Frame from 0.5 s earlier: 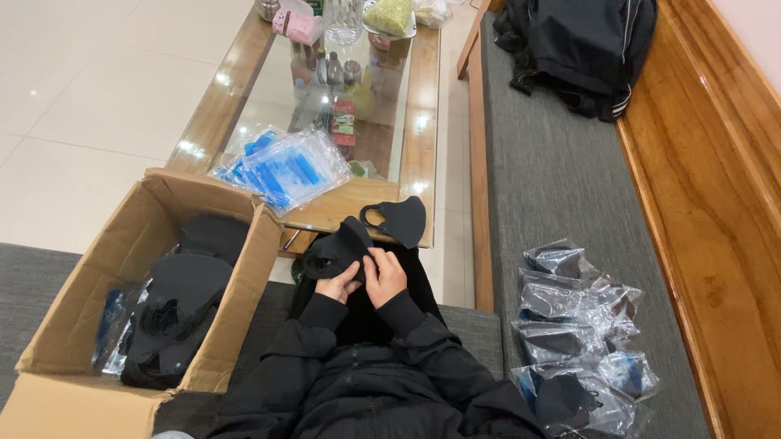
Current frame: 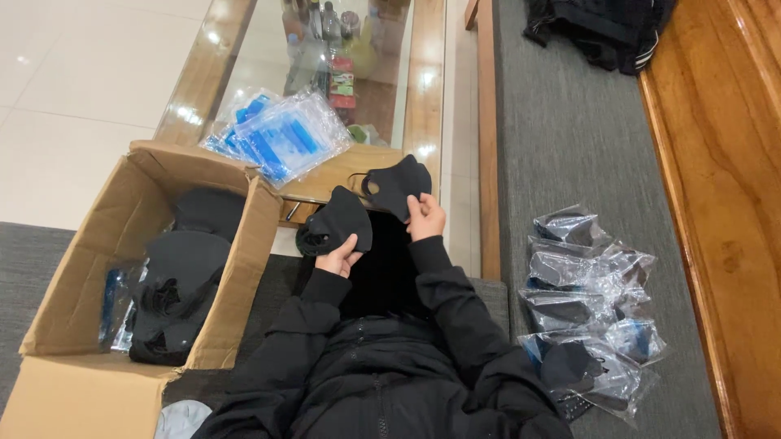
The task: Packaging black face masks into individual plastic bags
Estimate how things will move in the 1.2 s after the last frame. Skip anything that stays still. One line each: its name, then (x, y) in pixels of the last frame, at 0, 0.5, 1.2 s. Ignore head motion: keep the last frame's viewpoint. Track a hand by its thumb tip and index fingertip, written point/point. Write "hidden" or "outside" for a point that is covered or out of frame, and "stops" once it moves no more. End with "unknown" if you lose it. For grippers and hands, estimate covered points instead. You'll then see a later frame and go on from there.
right hand: (412, 197)/(413, 197) (417, 198)/(426, 194) (364, 238)/(377, 218)

